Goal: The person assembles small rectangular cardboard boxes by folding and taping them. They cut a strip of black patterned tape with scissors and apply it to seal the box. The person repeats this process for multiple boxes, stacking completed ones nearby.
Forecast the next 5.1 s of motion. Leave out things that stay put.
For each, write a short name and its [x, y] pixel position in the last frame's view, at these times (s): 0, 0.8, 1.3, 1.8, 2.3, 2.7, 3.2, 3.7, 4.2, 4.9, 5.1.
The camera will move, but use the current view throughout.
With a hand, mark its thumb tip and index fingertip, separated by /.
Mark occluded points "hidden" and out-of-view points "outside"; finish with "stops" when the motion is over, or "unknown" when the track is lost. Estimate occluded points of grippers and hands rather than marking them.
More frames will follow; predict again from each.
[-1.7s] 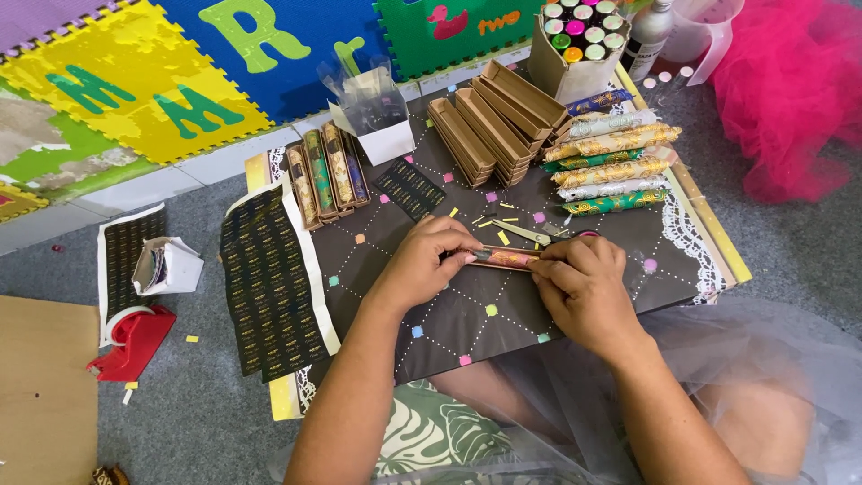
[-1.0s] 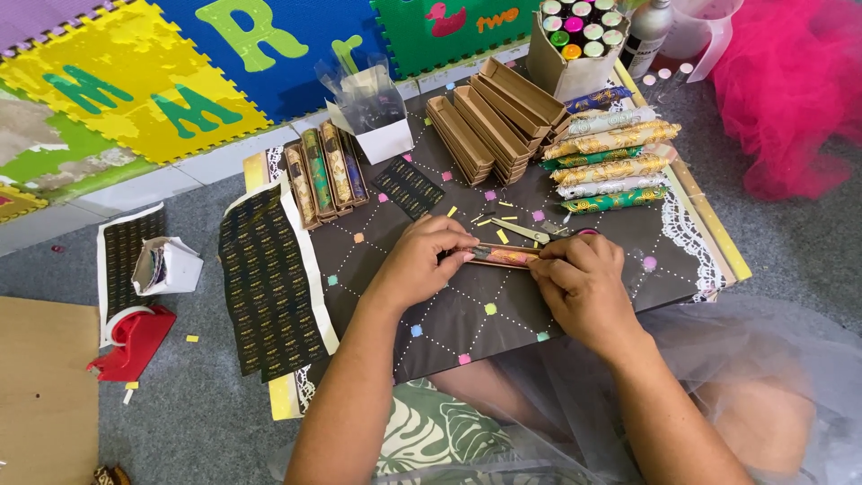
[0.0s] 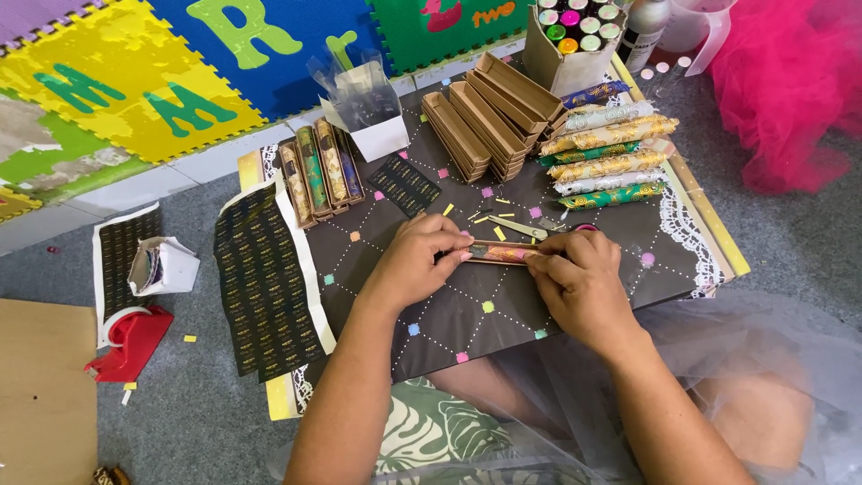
left hand: [466, 253]/[472, 247] [468, 258]/[475, 249] [470, 259]/[477, 248] [466, 257]/[478, 249] [465, 253]/[477, 247] [467, 254]/[478, 247] [462, 253]/[477, 247] [459, 254]/[478, 244] [475, 252]/[464, 186] [506, 283]/[509, 254] [500, 284]/[507, 256]
right hand: [533, 265]/[533, 267] [535, 267]/[537, 269] [529, 268]/[528, 261] [527, 265]/[523, 255] [523, 267]/[521, 259] [524, 264]/[521, 264] [526, 263]/[526, 263] [513, 277]/[512, 269] [530, 276]/[529, 266] [524, 311]/[532, 295] [518, 309]/[522, 295]

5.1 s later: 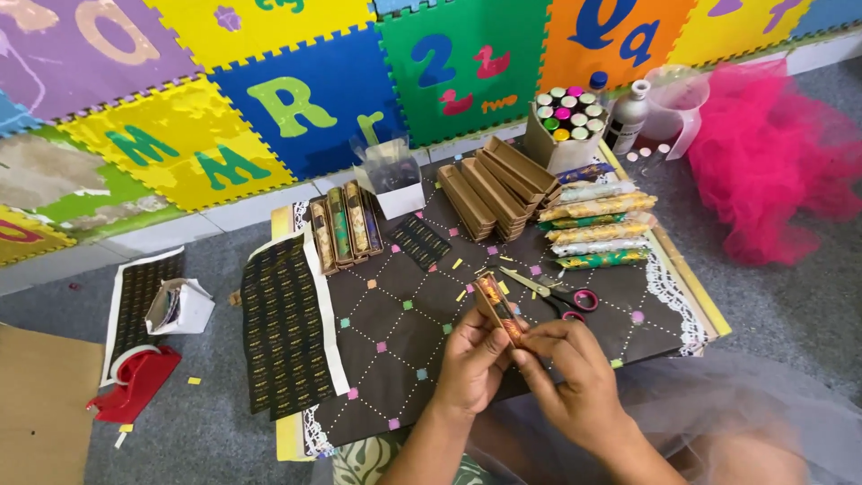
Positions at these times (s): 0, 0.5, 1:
left hand: [503, 332]/[509, 308] [514, 343]/[515, 323] [513, 340]/[511, 326]
right hand: [519, 356]/[523, 342] [525, 354]/[518, 323] [523, 352]/[514, 324]

